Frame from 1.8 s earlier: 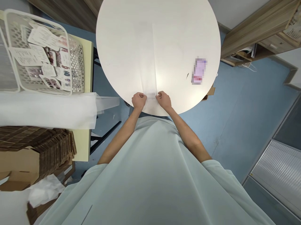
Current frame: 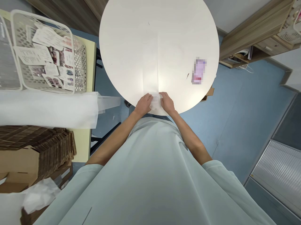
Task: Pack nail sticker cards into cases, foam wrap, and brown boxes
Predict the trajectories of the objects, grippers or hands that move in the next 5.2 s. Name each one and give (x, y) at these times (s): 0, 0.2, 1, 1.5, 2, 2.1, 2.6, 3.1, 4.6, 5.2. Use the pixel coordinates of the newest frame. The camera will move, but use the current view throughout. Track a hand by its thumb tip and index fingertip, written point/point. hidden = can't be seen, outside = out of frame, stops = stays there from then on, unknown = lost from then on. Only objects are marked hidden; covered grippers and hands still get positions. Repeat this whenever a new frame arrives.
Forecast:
white foam wrap around a nail sticker case: (151, 74) (151, 75) (150, 68) (151, 68) (150, 80) (150, 80) (150, 77) (150, 76) (150, 82) (149, 96)
left hand: (149, 107)/(155, 97) (149, 106)/(154, 98) (147, 90)/(146, 91) (149, 88)/(152, 82) (153, 106)/(152, 95) (152, 106)/(152, 96) (148, 93)/(146, 96) (150, 89)/(151, 83) (150, 89)/(150, 82) (149, 109)/(151, 100)
right hand: (162, 99)/(158, 94) (161, 103)/(155, 96) (156, 89)/(157, 91) (155, 88)/(151, 85) (154, 105)/(152, 97) (154, 105)/(152, 98) (155, 92)/(155, 94) (155, 89)/(150, 83) (155, 88)/(151, 85) (153, 109)/(152, 101)

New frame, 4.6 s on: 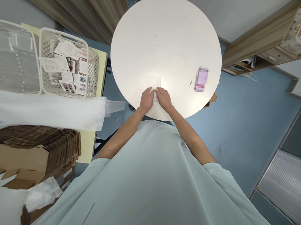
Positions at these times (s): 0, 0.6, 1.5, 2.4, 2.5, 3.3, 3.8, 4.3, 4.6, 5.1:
white foam wrap around a nail sticker case: (154, 89) (153, 101) (152, 96) (151, 101) (146, 99) (132, 91) stops
left hand: (154, 95)/(154, 89) (152, 114)/(154, 105) (151, 99)/(149, 100) (147, 101)/(146, 98) (142, 98)/(141, 96) (126, 96)/(129, 92) (112, 119)/(113, 115) (77, 137)/(80, 131) (39, 160)/(41, 154) (49, 163)/(52, 157)
right hand: (159, 95)/(155, 91) (156, 114)/(155, 106) (157, 97)/(157, 89) (153, 104)/(156, 105) (147, 102)/(150, 103) (140, 98)/(141, 99) (139, 105)/(139, 106) (122, 116)/(122, 117) (89, 129)/(91, 129) (38, 158)/(46, 155)

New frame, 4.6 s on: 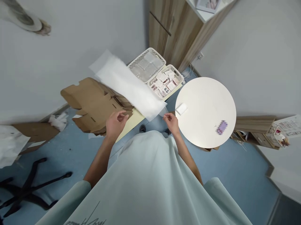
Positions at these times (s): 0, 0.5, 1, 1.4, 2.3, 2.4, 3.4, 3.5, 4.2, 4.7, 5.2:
brown cardboard mailer box: (89, 104) (89, 104) (90, 102) (92, 104) (91, 94) (113, 89) (201, 118) (201, 119) (196, 118) stops
left hand: (127, 116)/(126, 113) (112, 121)/(112, 118) (108, 117)/(112, 118) (111, 119)/(116, 118) (95, 113)/(102, 103) (111, 112)/(120, 103) (189, 127)/(194, 128) (189, 128)/(193, 129) (183, 123)/(183, 125) (184, 122)/(185, 121) (186, 121)/(187, 118)
right hand: (164, 116)/(164, 116) (135, 114)/(135, 115) (120, 119)/(118, 115) (125, 122)/(123, 122) (129, 101)/(134, 104) (144, 98)/(148, 103) (207, 130)/(205, 134) (206, 132)/(204, 135) (200, 121)/(202, 118) (191, 129)/(200, 120) (191, 129)/(200, 120)

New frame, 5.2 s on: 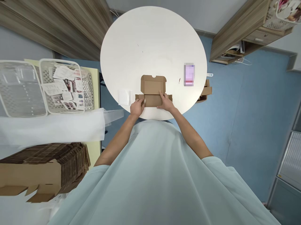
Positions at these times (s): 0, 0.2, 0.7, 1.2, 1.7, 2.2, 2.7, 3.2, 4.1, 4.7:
white foam wrap around a nail sticker case: (124, 97) (124, 97) (124, 97) (124, 97) (124, 97) (124, 97) (124, 97) (124, 97) (132, 99) (153, 101)
left hand: (143, 105)/(144, 99) (139, 103)/(138, 96) (146, 104)/(144, 103) (144, 104)/(144, 106) (144, 105)/(144, 105) (145, 105)/(144, 105) (145, 105)/(144, 106) (136, 100)/(132, 99) (131, 101)/(123, 99) (151, 102)/(146, 100)
right hand: (157, 108)/(159, 89) (157, 107)/(159, 89) (157, 108)/(159, 89) (156, 110)/(158, 90) (167, 102)/(170, 97) (162, 104)/(162, 105) (164, 102)/(162, 103) (164, 101)/(167, 103) (163, 103)/(163, 104) (157, 101)/(157, 102)

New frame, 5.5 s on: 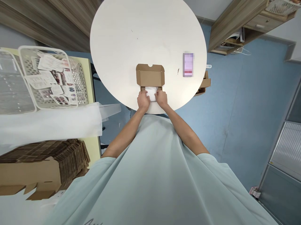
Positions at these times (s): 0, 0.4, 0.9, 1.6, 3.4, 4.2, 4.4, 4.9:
brown cardboard mailer box: (150, 83) (150, 83) (151, 83) (153, 85) (155, 90) (158, 96) stops
left hand: (149, 97)/(148, 92) (146, 90)/(145, 88) (141, 74)/(135, 69) (149, 91)/(142, 78) (146, 97)/(147, 94) stops
right hand: (156, 94)/(154, 95) (157, 90)/(158, 92) (158, 74)/(163, 72) (162, 89)/(162, 80) (164, 95)/(163, 92) (168, 94)/(166, 91) stops

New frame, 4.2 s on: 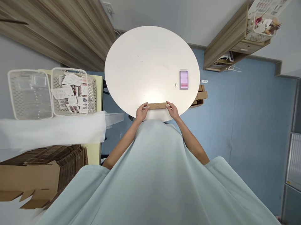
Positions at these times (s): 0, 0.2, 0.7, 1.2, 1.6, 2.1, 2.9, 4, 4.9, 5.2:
brown cardboard mailer box: (157, 106) (157, 105) (157, 106) (158, 113) (161, 119) (183, 129) (224, 123) (215, 85) (200, 87) (197, 88)
brown cardboard mailer box: hidden hidden hidden hidden hidden hidden (191, 96) (191, 96) (187, 91) (186, 90)
left hand: (149, 106)/(148, 103) (148, 106)/(148, 103) (149, 105)/(148, 104) (152, 118)/(149, 114) (155, 124)/(153, 120) (175, 135)/(172, 129) (222, 128)/(212, 124) (209, 90)/(207, 89) (188, 93)/(184, 91) (190, 93)/(185, 91)
right hand: (166, 104)/(165, 101) (166, 104)/(165, 102) (166, 103)/(164, 103) (166, 116)/(165, 113) (168, 123)/(168, 119) (193, 137)/(191, 131) (235, 130)/(229, 128) (224, 85)/(221, 87) (205, 86)/(204, 88) (202, 88)/(202, 89)

